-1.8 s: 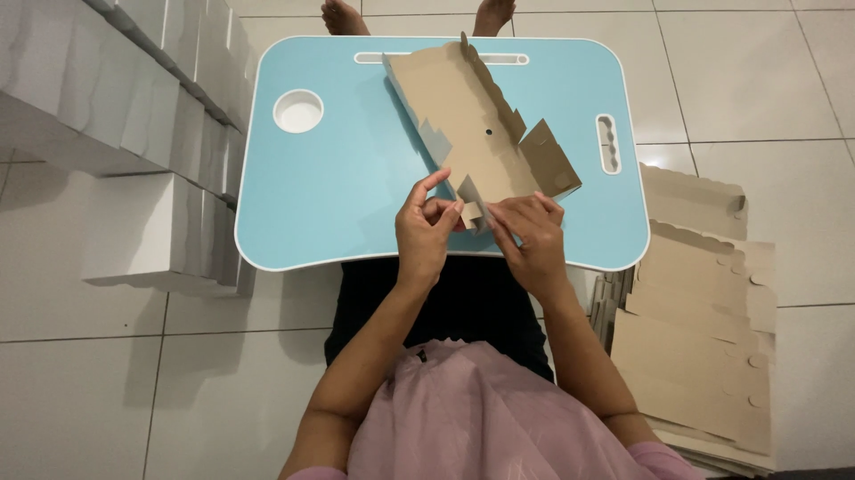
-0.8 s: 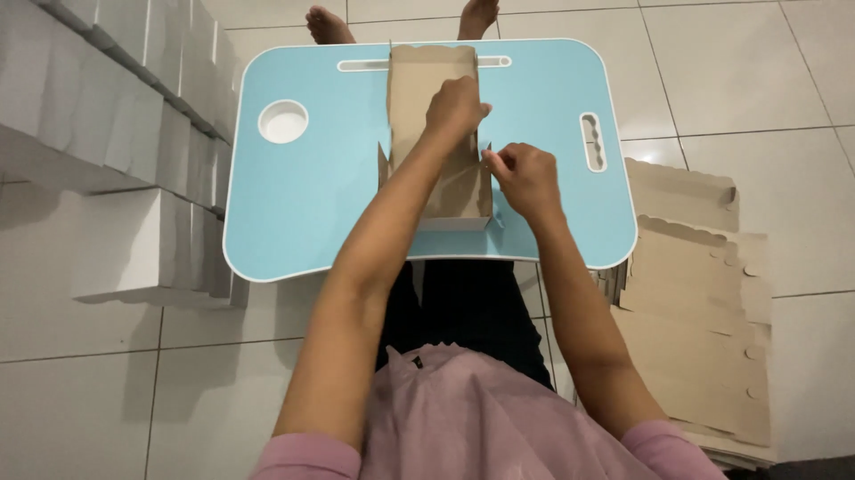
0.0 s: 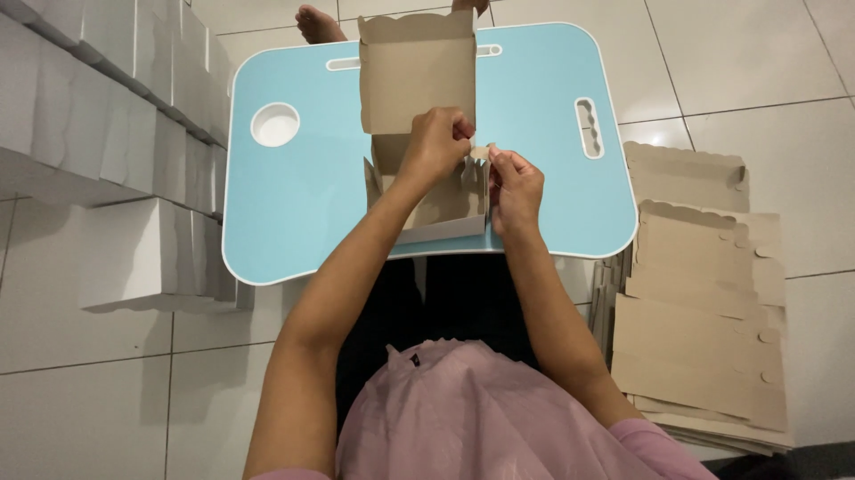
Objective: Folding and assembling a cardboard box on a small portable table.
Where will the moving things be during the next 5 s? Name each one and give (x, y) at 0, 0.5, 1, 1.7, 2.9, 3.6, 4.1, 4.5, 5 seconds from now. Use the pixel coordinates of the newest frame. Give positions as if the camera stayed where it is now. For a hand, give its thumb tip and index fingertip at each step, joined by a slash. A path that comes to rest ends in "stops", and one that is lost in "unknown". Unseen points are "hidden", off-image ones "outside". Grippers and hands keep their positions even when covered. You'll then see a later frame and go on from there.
white and brown cardboard box: (422, 140) (418, 135) (427, 134) (438, 138) (450, 142) (432, 148) (416, 164) (406, 176) (398, 185)
left hand: (462, 144)/(469, 137) (464, 154)/(466, 143) (468, 167)/(477, 150) (390, 185)/(376, 175) (388, 197)/(374, 177) (383, 172)/(357, 156) (373, 174)/(364, 151) (413, 164)/(389, 142) (401, 160)/(394, 144)
right hand: (495, 151)/(486, 160) (486, 154)/(485, 162) (476, 150)/(485, 152) (391, 170)/(389, 167) (411, 187)/(412, 185) (395, 202)/(373, 188) (469, 130)/(484, 71) (423, 152)/(436, 109) (429, 158)/(432, 157)

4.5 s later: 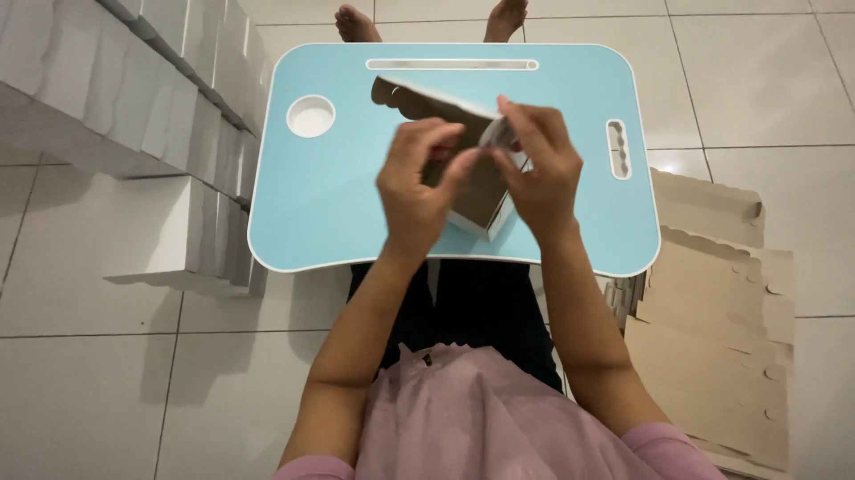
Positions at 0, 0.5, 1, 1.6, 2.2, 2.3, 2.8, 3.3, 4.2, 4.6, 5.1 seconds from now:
white and brown cardboard box: (468, 160) (461, 167) (433, 149) (446, 160) (480, 172) (484, 173) (492, 174) (505, 179) (481, 172) (474, 168) (470, 188)
left hand: (479, 148)/(460, 125) (468, 143)/(467, 126) (478, 167)/(472, 151) (449, 175)/(455, 146) (450, 143)/(438, 140) (462, 159)/(450, 151) (458, 171)/(458, 167) (462, 176)/(452, 169) (420, 122)/(422, 127) (404, 150)/(414, 133) (407, 180)/(419, 149)
right hand: (483, 140)/(503, 99) (493, 144)/(495, 144) (484, 159)/(490, 158) (484, 164)/(512, 127) (490, 176)/(500, 172) (463, 179)/(475, 168) (472, 172)/(468, 155) (475, 190)/(479, 176) (523, 159)/(535, 134) (525, 138)/(522, 146) (523, 159)/(509, 149)

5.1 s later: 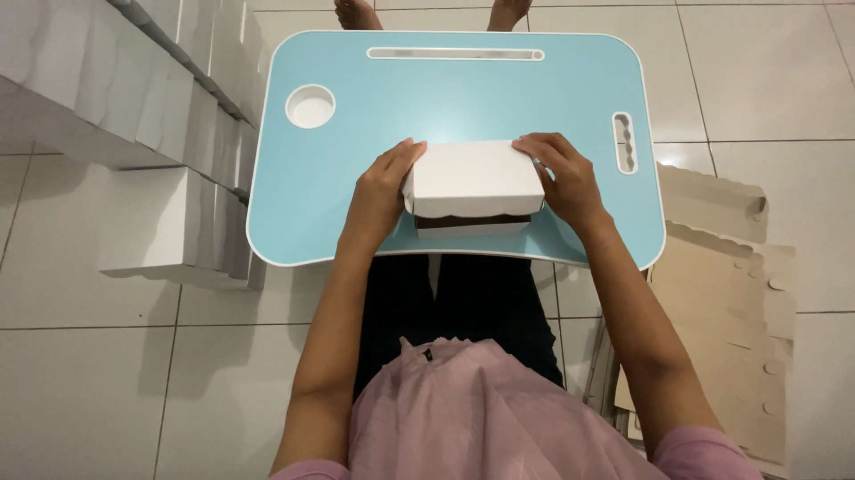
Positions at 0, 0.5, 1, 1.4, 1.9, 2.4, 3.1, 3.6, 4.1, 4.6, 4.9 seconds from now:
white and brown cardboard box: (474, 184) (471, 186) (477, 183) (469, 180) (213, 259) (112, 256) (112, 228) stops
flat cardboard box blank: (703, 333) (703, 333) (703, 333) (703, 333) (703, 333) (703, 333) (703, 333) (703, 333) (717, 348) (742, 350) (791, 336)
left hand: (410, 174)/(422, 143) (395, 177)/(414, 144) (439, 183)/(425, 140) (431, 186)/(402, 145) (203, 286)/(166, 279) (121, 277)/(95, 298) (117, 280)/(43, 323) (431, 182)/(409, 146) (634, 177)/(633, 133) (660, 172)/(662, 132) (681, 197)/(705, 155)
right hand: (529, 154)/(515, 143) (538, 157)/(518, 146) (519, 195)/(518, 154) (525, 192)/(530, 154) (303, 218)/(271, 186) (300, 228)/(277, 200) (315, 231)/(301, 202) (530, 144)/(536, 116) (666, 248)/(699, 231) (712, 252)/(703, 253) outside

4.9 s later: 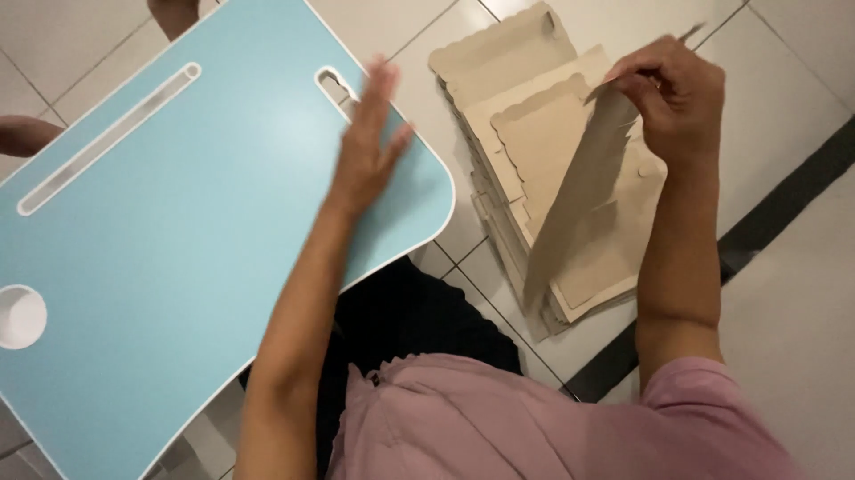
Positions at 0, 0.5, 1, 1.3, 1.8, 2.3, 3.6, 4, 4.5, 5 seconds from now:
flat cardboard box blank: (590, 173) (241, 241) (209, 262) (215, 246) (176, 258) (180, 241) (164, 287) (189, 256) (181, 259) (200, 261)
left hand: (412, 124)/(395, 70) (153, 218)/(134, 178) (177, 273)/(109, 243) (302, 378)/(270, 334) (237, 334)/(171, 305) (325, 330)/(254, 284) (165, 298)/(92, 295) (281, 251)/(254, 215) (284, 251)/(250, 213) (231, 223)/(190, 198)
right hand: (613, 77)/(616, 76) (114, 175)/(20, 170) (318, 288)/(282, 245) (378, 320)/(322, 265) (300, 237)/(295, 228) (311, 333)/(278, 269) (284, 175)/(283, 141) (290, 182)/(256, 144) (193, 163)/(159, 138) (207, 197)/(203, 193)

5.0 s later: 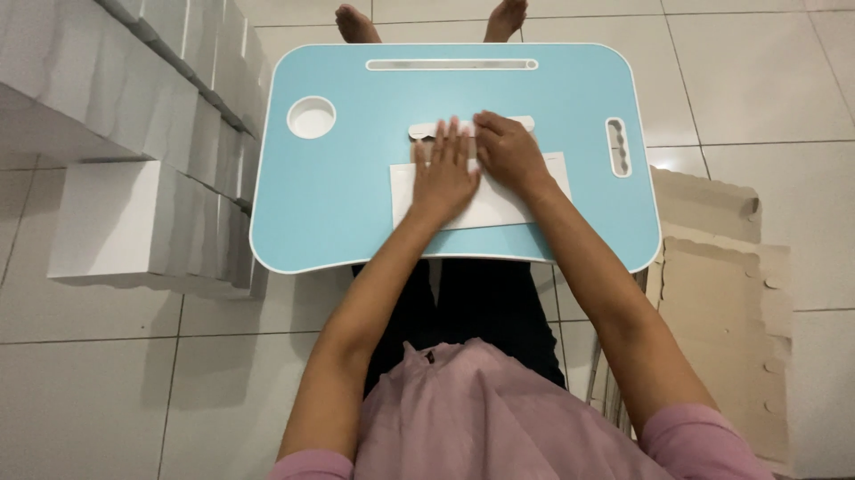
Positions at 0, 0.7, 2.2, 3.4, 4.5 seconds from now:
left hand: (477, 166)/(465, 130) (461, 156)/(451, 123) (493, 203)/(493, 165) (441, 226)/(444, 216) (406, 240)/(400, 215)
right hand: (478, 138)/(475, 134) (497, 140)/(512, 116) (513, 193)/(518, 161) (543, 221)/(541, 228) (564, 214)/(557, 202)

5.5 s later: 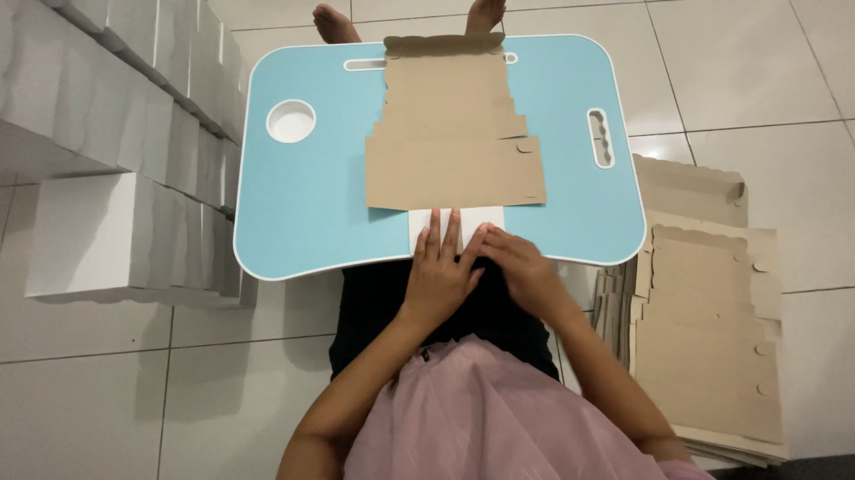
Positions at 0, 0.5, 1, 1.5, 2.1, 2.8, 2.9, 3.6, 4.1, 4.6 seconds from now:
flat cardboard box blank: (453, 147) (448, 147) (429, 150) (428, 152) (435, 146) (448, 198) (446, 195) (448, 198) (447, 194) (447, 188)
left hand: (482, 263)/(484, 224) (471, 250)/(479, 229) (476, 255)/(480, 231) (354, 188)/(345, 160) (430, 148)/(421, 119) (441, 212)/(426, 176) (440, 211)/(425, 175) (431, 197)/(423, 161) (389, 108)/(390, 79) (416, 105)/(396, 66)
right hand: (495, 252)/(475, 245) (536, 160)/(532, 134) (448, 161)/(459, 125) (435, 171)/(452, 134) (439, 162)/(451, 129) (490, 87)/(495, 97) (484, 78)/(492, 91) (440, 113)/(462, 81) (439, 108)/(463, 76) (472, 64)/(470, 53)

